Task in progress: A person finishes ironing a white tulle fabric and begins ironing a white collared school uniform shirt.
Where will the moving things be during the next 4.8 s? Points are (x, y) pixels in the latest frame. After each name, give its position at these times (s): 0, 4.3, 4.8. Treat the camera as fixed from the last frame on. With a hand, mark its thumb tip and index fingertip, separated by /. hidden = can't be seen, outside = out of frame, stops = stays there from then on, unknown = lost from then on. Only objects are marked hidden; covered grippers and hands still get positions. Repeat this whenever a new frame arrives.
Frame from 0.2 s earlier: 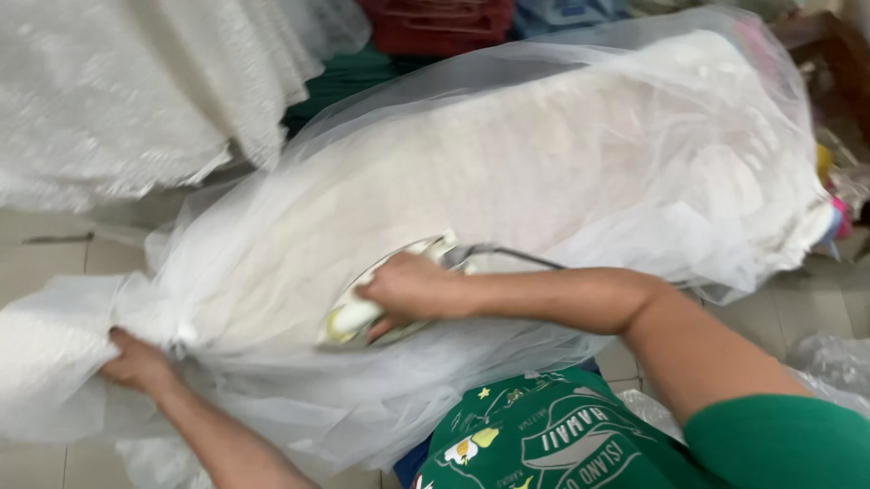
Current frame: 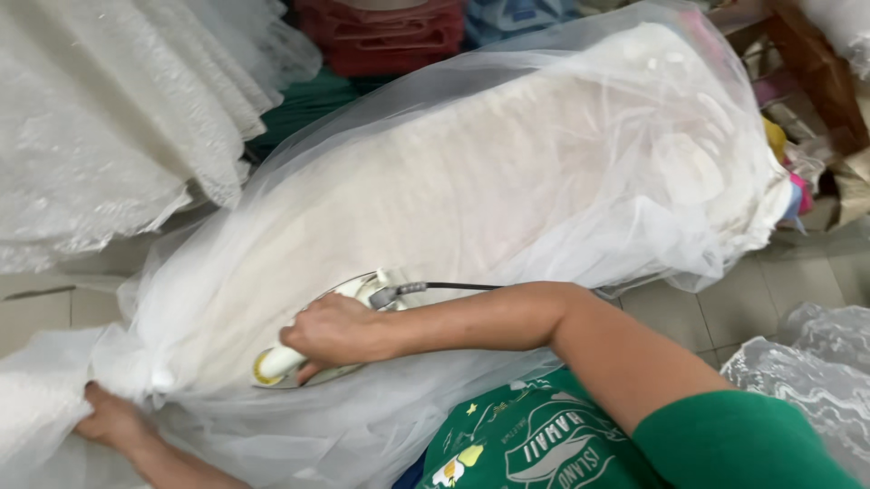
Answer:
cream electric iron: (329, 329) (789, 90) (789, 90)
sheer white tulle fabric: (408, 258) (425, 334) (405, 353)
left hand: (74, 377)/(44, 377) (268, 460)/(272, 444) (342, 461)/(355, 452)
right hand: (302, 391)/(309, 346) (718, 193)/(710, 194) (550, 320)/(546, 310)

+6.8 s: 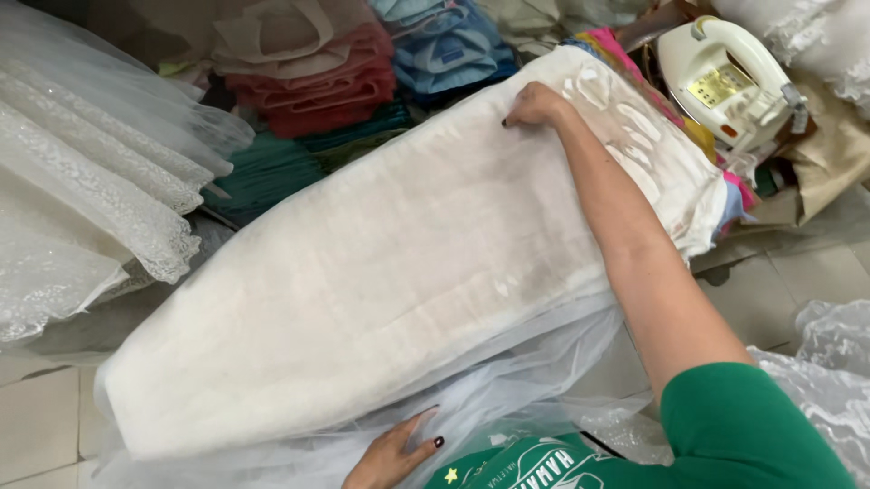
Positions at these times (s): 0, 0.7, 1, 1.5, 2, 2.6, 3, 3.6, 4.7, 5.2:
cream electric iron: (729, 84) (729, 84) (713, 86) (697, 149) (568, 173) (603, 226) (542, 118) (493, 294) (368, 274) (333, 339)
sheer white tulle fabric: (387, 340) (357, 363) stops
left hand: (442, 448)/(440, 417) (446, 441)/(440, 437) (444, 438)/(439, 433) (447, 437)/(441, 428) (445, 442)/(445, 433) (441, 438)/(444, 429) (442, 437)/(445, 427) (438, 441)/(443, 429) (435, 436)/(438, 428) (440, 428)/(445, 417)
right hand: (497, 121)/(517, 116) (614, 99)/(659, 67) (695, 48)/(747, 53) (688, 123)/(741, 119) (555, 138)/(604, 144) (593, 198)/(634, 207) (513, 92)/(562, 86) (479, 321)/(496, 287) (336, 316)/(346, 269) (304, 387)/(307, 337)

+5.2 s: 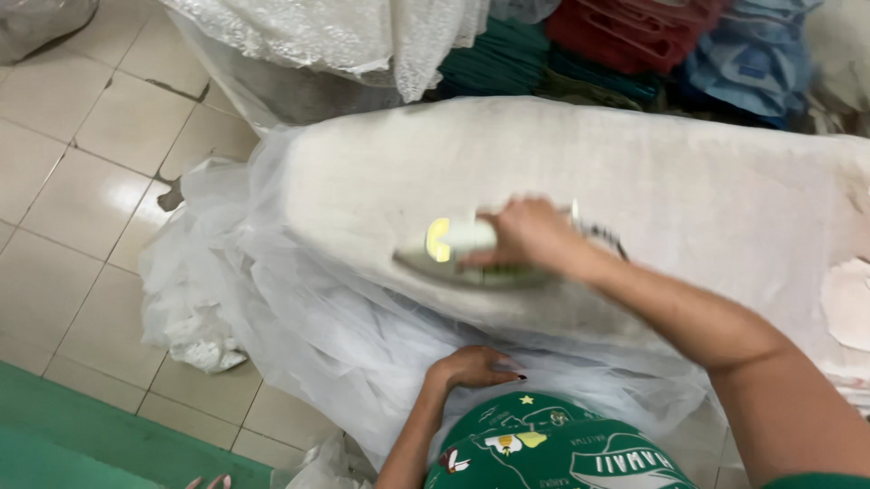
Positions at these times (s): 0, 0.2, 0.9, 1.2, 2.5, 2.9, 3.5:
cream electric iron: (487, 250) (441, 274) (480, 246) (714, 161) (654, 133) (524, 219) (869, 284)
left hand: (525, 386)/(520, 378) (529, 385)/(516, 374) (513, 386)/(514, 373) (496, 389)/(502, 369) (368, 210)/(347, 175) (322, 199)/(302, 171) (418, 218)/(395, 182)
right hand: (470, 277)/(486, 235) (409, 306)/(438, 271) (448, 248)/(484, 235) (702, 129)/(739, 148) (623, 126)/(648, 122) (493, 222)/(521, 211) (869, 250)/outside

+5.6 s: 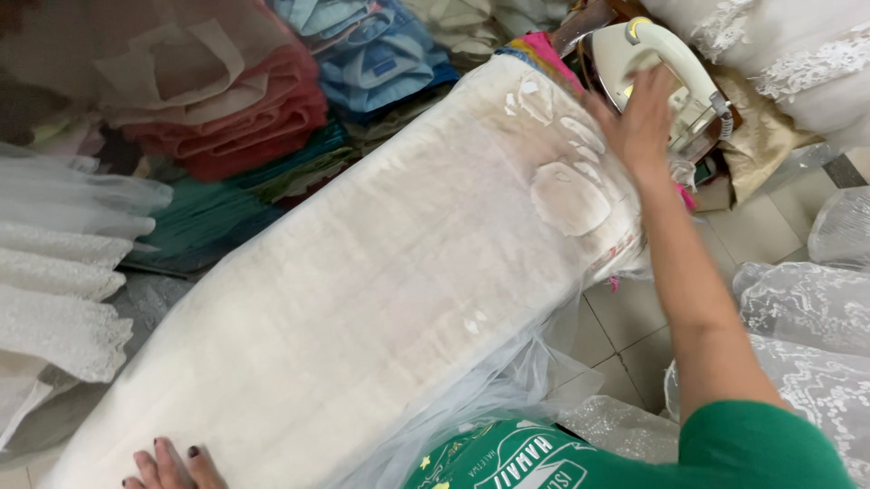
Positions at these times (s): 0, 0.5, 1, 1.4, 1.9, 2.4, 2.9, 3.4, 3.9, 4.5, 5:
sheer white tulle fabric: (353, 360) (349, 347) (320, 366) (326, 318) (337, 339) (330, 350) (368, 343) (361, 353) stops
right hand: (591, 102)/(631, 85) (533, 250)/(561, 240) (489, 166)/(484, 177) (446, 47)/(438, 63) (490, 236)/(492, 237) (458, 407)/(454, 389) (671, 245)/(641, 261) (607, 318)/(601, 317) (594, 305)/(597, 302) (464, 262)/(474, 213) (474, 271)/(488, 215)

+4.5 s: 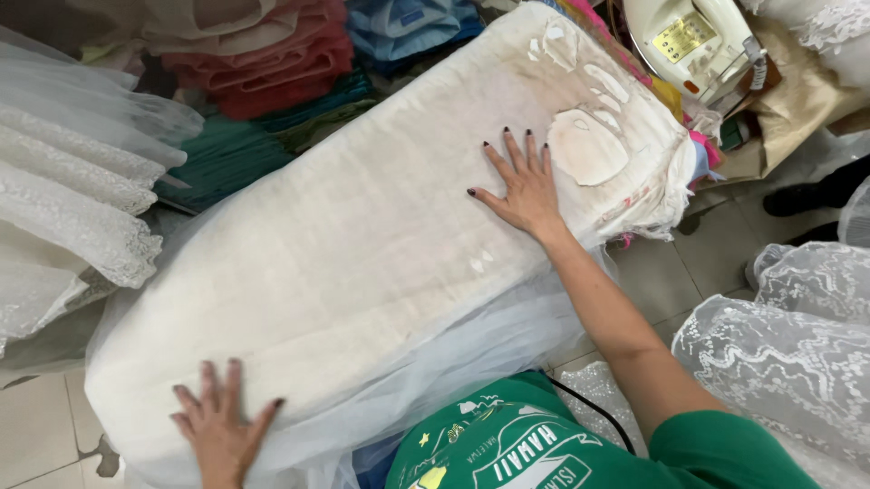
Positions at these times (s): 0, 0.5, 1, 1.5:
left hand: (285, 412)/(243, 369) (398, 418)/(401, 392) (389, 419)/(401, 410) (383, 423)/(397, 409)
right hand: (472, 199)/(486, 153) (481, 210)/(500, 155) (492, 197)/(506, 158) (510, 180)/(522, 156)

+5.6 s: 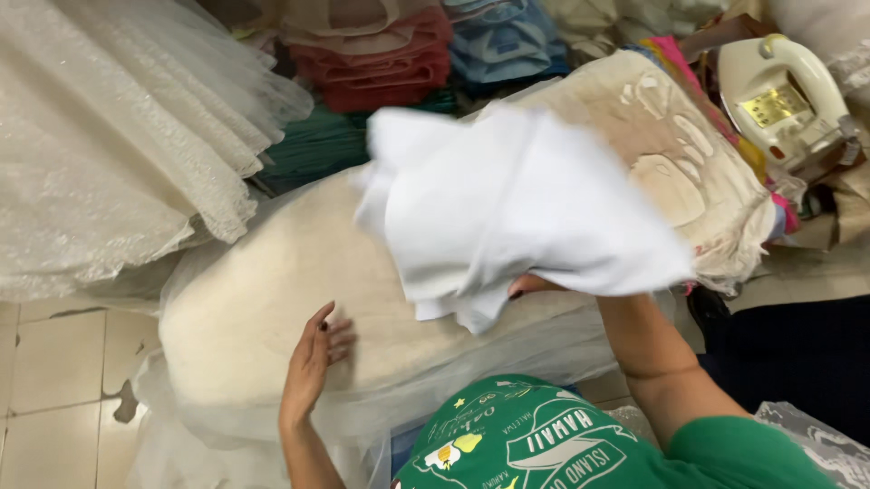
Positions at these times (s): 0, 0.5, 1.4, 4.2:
white collared uniform shirt: (510, 211) (558, 197) (438, 252) (497, 241)
left hand: (326, 334)/(336, 312) (397, 272)/(390, 252) (384, 391)/(410, 367) (405, 354)/(402, 323)
right hand: (534, 278)/(547, 217) (669, 216)/(630, 165) (495, 292)/(479, 266) (515, 274)/(523, 276)

